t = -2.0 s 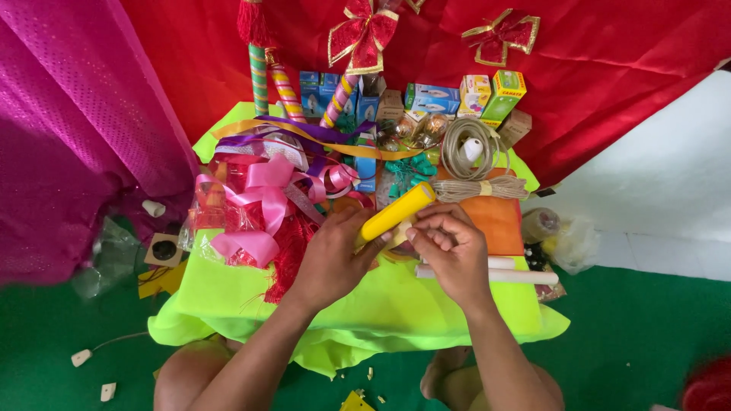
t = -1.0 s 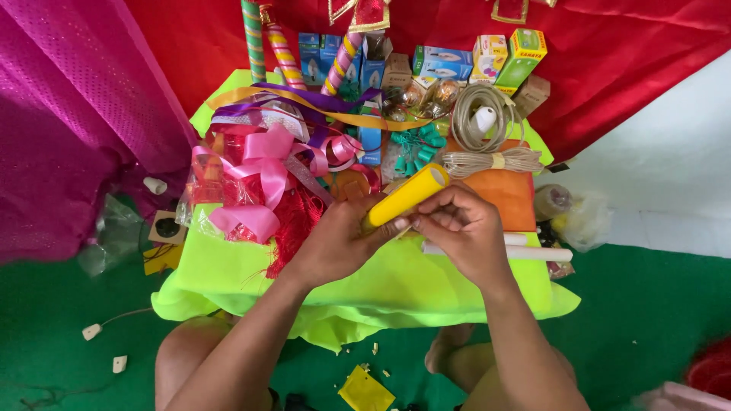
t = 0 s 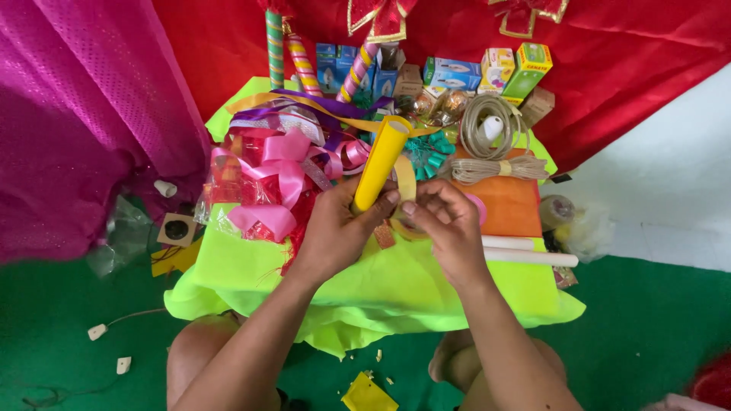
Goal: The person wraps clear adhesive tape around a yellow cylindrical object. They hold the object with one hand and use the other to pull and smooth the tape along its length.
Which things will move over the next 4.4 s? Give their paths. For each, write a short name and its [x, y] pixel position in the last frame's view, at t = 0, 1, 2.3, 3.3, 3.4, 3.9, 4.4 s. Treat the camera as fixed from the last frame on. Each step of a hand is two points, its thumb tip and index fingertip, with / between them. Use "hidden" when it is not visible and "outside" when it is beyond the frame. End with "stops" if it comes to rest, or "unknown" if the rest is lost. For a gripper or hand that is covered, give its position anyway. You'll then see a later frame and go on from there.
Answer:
yellow paper-wrapped tube: [371, 188] [377, 206] [351, 189] [368, 198] stops
roll of clear yellowish tape: [400, 186] [421, 210] [385, 174] [401, 184] stops
left hand: [398, 197]/[398, 190] [398, 228]/[396, 227] [381, 182]/[382, 186] [402, 198]/[398, 201] stops
right hand: [406, 206]/[415, 198] [444, 213]/[443, 196] [423, 221]/[422, 192] [415, 222]/[411, 210] [414, 223]/[411, 212] [417, 222]/[413, 219] [413, 226]/[416, 230]

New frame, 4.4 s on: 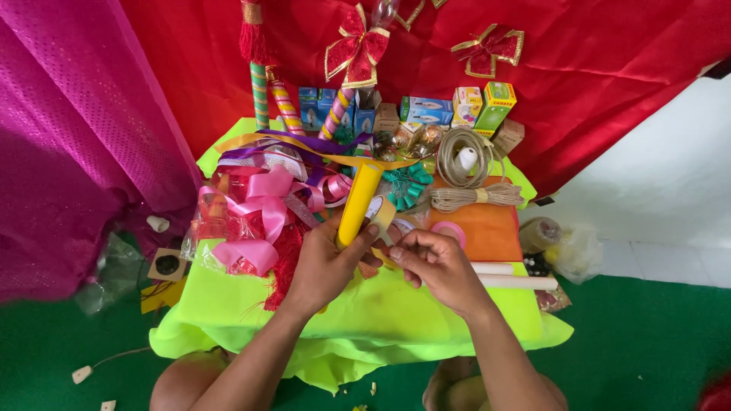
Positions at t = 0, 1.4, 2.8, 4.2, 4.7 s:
yellow paper-wrapped tube: [348, 229] [345, 232] [371, 244] [362, 249] [374, 257]
roll of clear yellowish tape: [379, 217] [381, 221] [373, 233] hidden hidden
left hand: [380, 232]/[378, 230] [375, 234]/[375, 234] [388, 258]/[383, 237] [394, 242]/[392, 240] [381, 227]/[399, 249]
right hand: [392, 255]/[395, 259] [406, 243]/[408, 248] [426, 238]/[426, 237] [404, 239]/[397, 236] [448, 216]/[457, 196]

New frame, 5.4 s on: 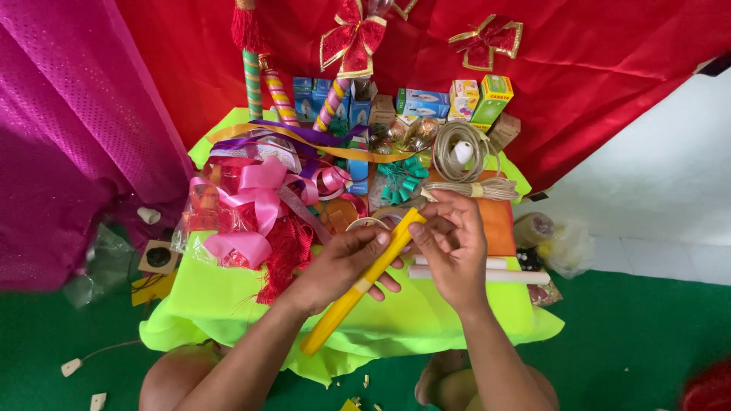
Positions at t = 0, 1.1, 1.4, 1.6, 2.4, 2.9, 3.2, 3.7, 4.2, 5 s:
yellow paper-wrapped tube: [364, 281] [375, 301] [377, 298] [376, 297] [370, 302] [368, 300] [368, 300] [371, 294] [350, 287] [335, 283]
left hand: [388, 238]/[406, 244] [394, 257]/[397, 210] [392, 258]/[396, 213] [398, 256]/[400, 211] [395, 260]/[398, 213] [392, 255]/[394, 211] [393, 254]/[394, 210] [389, 240]/[396, 212] [377, 238]/[391, 217] [379, 235]/[379, 210]
right hand: [414, 225]/[434, 191] [429, 217]/[418, 213] [430, 217]/[422, 215] [414, 228]/[417, 218] [409, 230]/[413, 216] [418, 223]/[419, 215] [420, 220]/[421, 212] [416, 221]/[421, 208] [410, 226]/[411, 215] [383, 241]/[381, 237]

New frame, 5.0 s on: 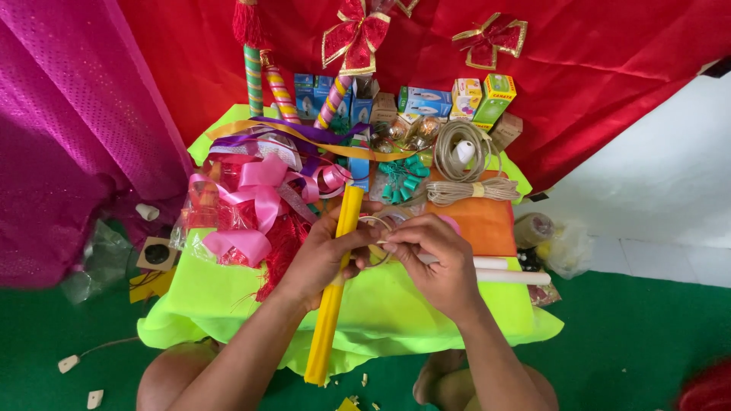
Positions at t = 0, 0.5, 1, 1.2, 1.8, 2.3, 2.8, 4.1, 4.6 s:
yellow paper-wrapped tube: [335, 282] [338, 280] [345, 286] [347, 290] [361, 289] [368, 290] stops
left hand: [380, 234]/[380, 209] [385, 245]/[381, 210] [389, 237]/[391, 226] [366, 215]/[390, 251] [386, 233]/[401, 231] [388, 239]/[394, 227] [388, 239]/[393, 224] [394, 243]/[400, 232] [387, 240]/[400, 233]
right hand: [384, 240]/[382, 236] [389, 244]/[389, 224] [410, 227]/[413, 210] [413, 229]/[415, 212] [403, 233]/[408, 214] [400, 231]/[409, 216] [400, 229]/[410, 217] [402, 236]/[409, 219] [397, 235]/[405, 221]

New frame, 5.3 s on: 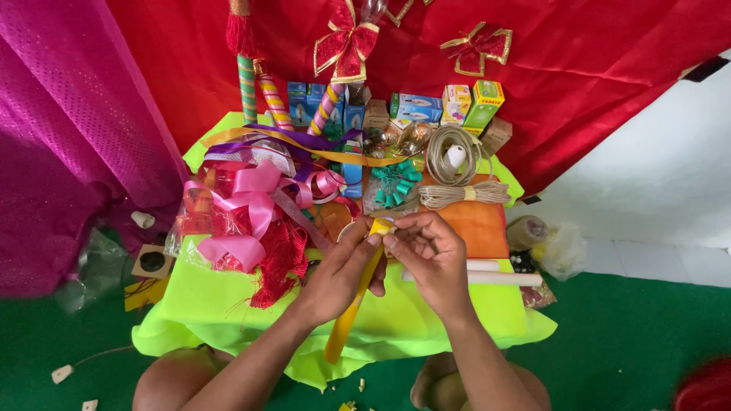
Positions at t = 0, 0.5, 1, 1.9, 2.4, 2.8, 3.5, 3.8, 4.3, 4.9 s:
yellow paper-wrapped tube: [356, 290] [352, 292] [343, 295] [343, 300] [346, 280] [319, 267] [344, 246] [353, 286] [356, 280] [353, 295]
left hand: [371, 238]/[392, 239] [374, 233]/[395, 244] [381, 241]/[396, 256] [381, 242]/[394, 262] [330, 204]/[363, 213] [259, 188]/[304, 208] [318, 206]/[367, 195] [383, 242]/[395, 220] [395, 265]/[398, 233] [393, 260]/[399, 244]
right hand: [384, 241]/[394, 225] [379, 246]/[397, 212] [382, 251]/[398, 218] [381, 257]/[396, 221] [381, 240]/[384, 214] [343, 297]/[343, 269] [417, 232]/[411, 210] [401, 233]/[411, 204] [409, 227]/[416, 216] [415, 231]/[414, 229]

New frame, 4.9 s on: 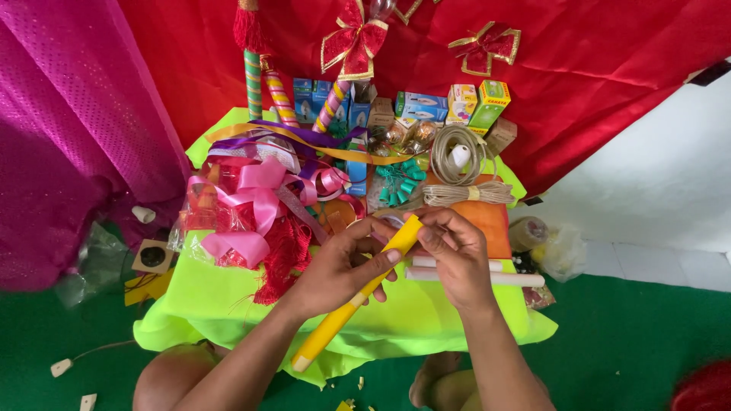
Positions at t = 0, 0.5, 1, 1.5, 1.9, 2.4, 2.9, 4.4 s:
yellow paper-wrapped tube: [358, 292] [348, 286] [330, 266] [327, 268] [332, 270] [331, 259] [345, 264] [344, 264]
roll of clear yellowish tape: [366, 241] [366, 241] [366, 241] [365, 244] [366, 237] [363, 218] [396, 223] [394, 211]
left hand: [398, 258]/[404, 242] [393, 245]/[394, 242] [347, 202]/[356, 208] [352, 204]/[361, 208] [362, 211]/[359, 204] [363, 222]/[346, 192] [383, 244]/[379, 211] [386, 245]/[382, 232]
right hand: [421, 229]/[420, 227] [412, 224]/[411, 213] [422, 225]/[427, 211] [376, 242]/[390, 221] [377, 239]/[394, 211] [367, 243]/[379, 216] [394, 237]/[409, 199] [394, 233]/[409, 198]

